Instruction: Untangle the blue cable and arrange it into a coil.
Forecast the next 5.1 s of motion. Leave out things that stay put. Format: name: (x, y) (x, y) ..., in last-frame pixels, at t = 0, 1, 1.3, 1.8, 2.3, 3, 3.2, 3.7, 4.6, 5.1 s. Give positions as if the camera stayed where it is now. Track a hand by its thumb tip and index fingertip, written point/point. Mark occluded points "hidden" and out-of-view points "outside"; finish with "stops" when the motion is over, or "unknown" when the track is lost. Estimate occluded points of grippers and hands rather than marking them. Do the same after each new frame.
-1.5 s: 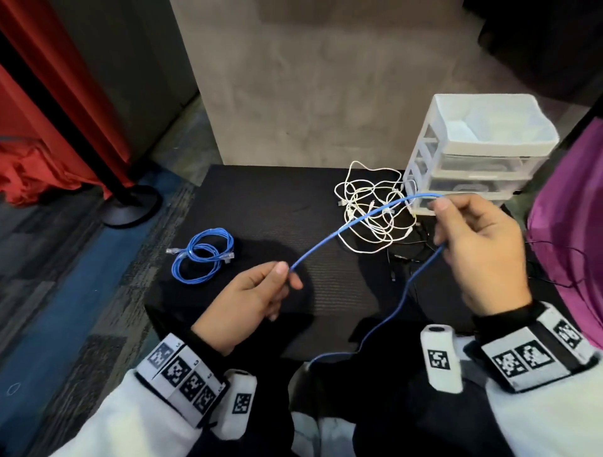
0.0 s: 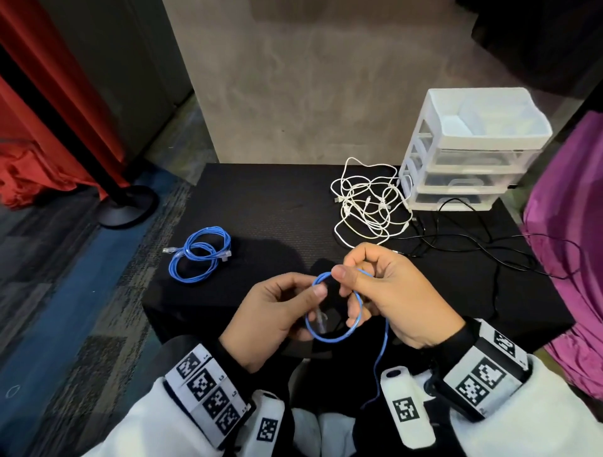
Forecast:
blue ethernet cable: (335, 306) (327, 316) (293, 276) (308, 295) (321, 294) (320, 315) (312, 300) (301, 272) (323, 280) (269, 259)
left hand: (322, 290)/(327, 289) (313, 276)/(322, 297) (278, 248)/(289, 259) (302, 271)/(306, 284) (309, 277)/(311, 284) (317, 289)/(329, 315) (300, 272)/(305, 292) (272, 251)/(280, 267) (299, 264)/(308, 287) (247, 232)/(260, 249)
right hand: (335, 272)/(347, 277) (328, 280)/(330, 281) (336, 285)/(331, 307) (323, 318)/(335, 328) (345, 270)/(340, 284) (328, 288)/(339, 296) (338, 278)/(342, 294) (361, 272)/(350, 271) (315, 293)/(311, 285) (343, 325)/(335, 321)

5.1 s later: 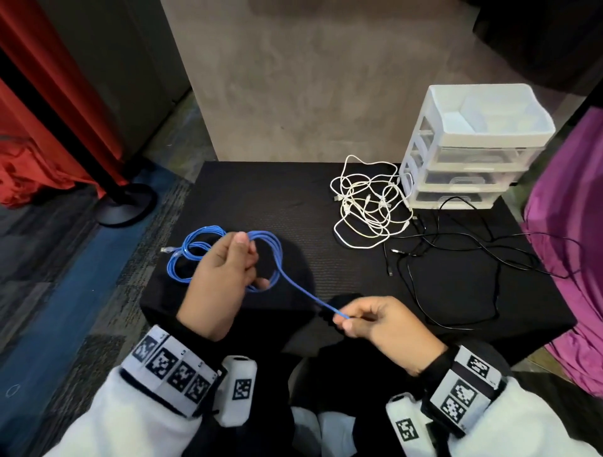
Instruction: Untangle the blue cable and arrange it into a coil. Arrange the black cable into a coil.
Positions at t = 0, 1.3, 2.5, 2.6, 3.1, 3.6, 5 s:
blue ethernet cable: (268, 260) (301, 265) (319, 295) (317, 291) (317, 296) (310, 286) (213, 240)
black USB cable: (493, 254) (493, 254) (493, 254) (493, 254) (493, 254) (493, 254) (481, 259)
left hand: (245, 234)/(258, 250) (274, 245)/(292, 257) (298, 263)/(316, 287) (298, 260)/(313, 283) (300, 261)/(310, 267) (295, 270)/(308, 268) (278, 256)/(274, 234)
right hand: (343, 326)/(335, 322) (312, 304)/(314, 291) (337, 254)/(322, 276) (329, 258)/(314, 278) (316, 285)/(323, 296) (324, 275)/(327, 282) (386, 273)/(371, 273)

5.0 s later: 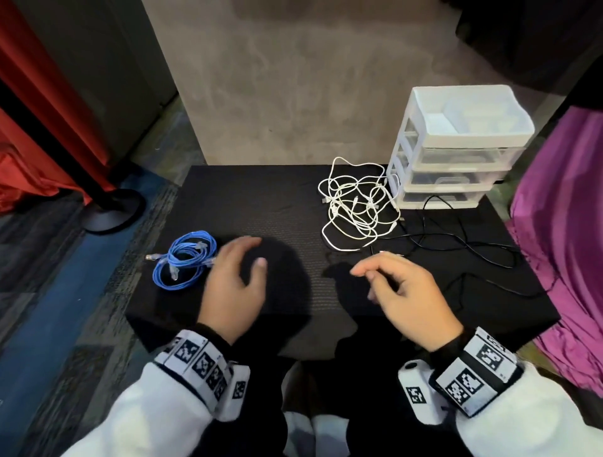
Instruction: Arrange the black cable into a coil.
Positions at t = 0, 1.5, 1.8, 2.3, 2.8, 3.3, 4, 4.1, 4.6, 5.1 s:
black USB cable: (462, 259) (418, 288) (361, 264) (351, 304) (410, 295) (326, 318) (339, 278) (334, 275) (321, 262) (323, 300)
left hand: (263, 260)/(259, 239) (280, 271)/(288, 294) (200, 245)/(217, 259) (330, 277)/(335, 295) (309, 345)/(319, 358) (315, 227)/(321, 220) (330, 281)/(336, 278) (323, 291)/(327, 297) (284, 255)/(290, 264) (317, 293)/(319, 304)
right hand: (372, 275)/(356, 275) (367, 320)/(367, 310) (443, 267)/(445, 275) (368, 278)/(377, 282) (464, 210)/(448, 201) (363, 337)/(361, 350) (355, 280)/(344, 295) (385, 254)/(371, 268) (365, 281)/(363, 296) (338, 285)/(351, 290)

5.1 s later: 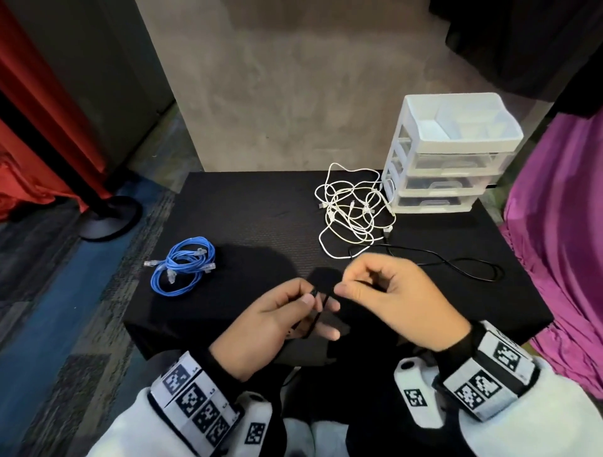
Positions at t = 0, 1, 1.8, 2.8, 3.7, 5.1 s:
black USB cable: (322, 303) (322, 305) (321, 329) (294, 304) (290, 295) (289, 273)
left hand: (315, 296)/(318, 308) (314, 301)/(320, 299) (314, 285)/(322, 316) (289, 274)/(290, 296) (280, 266)/(281, 286) (274, 248)/(286, 268)
right hand: (337, 288)/(349, 293) (327, 292)/(333, 291) (325, 290)/(324, 295) (316, 347)/(324, 357) (312, 330)/(322, 348) (331, 279)/(332, 302)

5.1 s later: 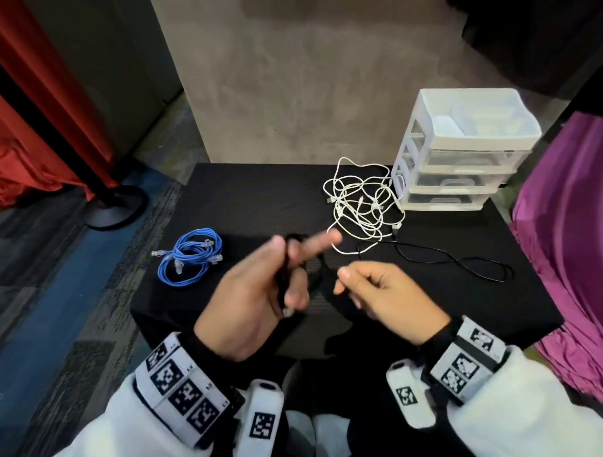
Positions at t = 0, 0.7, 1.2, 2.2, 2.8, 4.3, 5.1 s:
black USB cable: (300, 266) (335, 302) (290, 258) (329, 279) (329, 281) (293, 277) (322, 281)
left hand: (286, 241)/(299, 261) (323, 274)/(326, 307) (258, 227)/(261, 253) (312, 259)/(321, 287) (308, 262)/(313, 286) (272, 259)/(273, 276) (302, 259)/(310, 274)
right hand: (341, 273)/(341, 296) (352, 268)/(352, 269) (344, 293)/(327, 292) (329, 275)/(330, 258) (325, 287)/(330, 254) (352, 278)/(351, 284) (328, 289)/(319, 282)

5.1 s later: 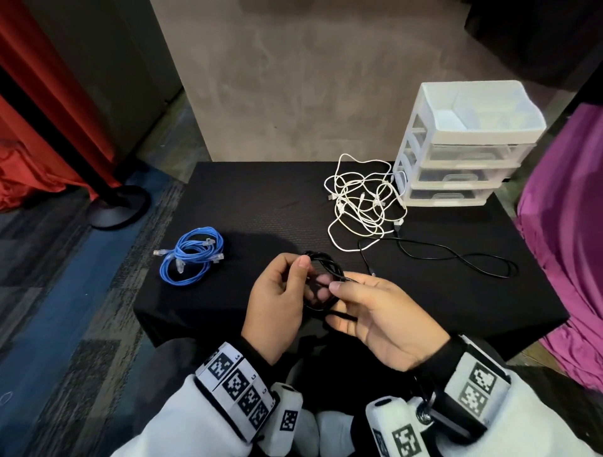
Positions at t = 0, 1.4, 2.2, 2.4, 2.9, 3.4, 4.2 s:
black USB cable: (323, 280) (313, 276) (331, 288) (330, 288) (335, 294) (341, 293) (356, 274)
left hand: (303, 257)/(311, 272) (292, 246)/(306, 268) (314, 265)/(327, 282) (314, 266)/(323, 282) (329, 297)/(333, 285) (322, 290)/(326, 293) (331, 289)/(315, 295)
right hand: (330, 287)/(320, 280) (343, 288)/(340, 293) (335, 297)/(325, 284) (333, 295)/(328, 286) (344, 294)/(335, 288) (351, 293)/(344, 285) (352, 299)/(348, 288)

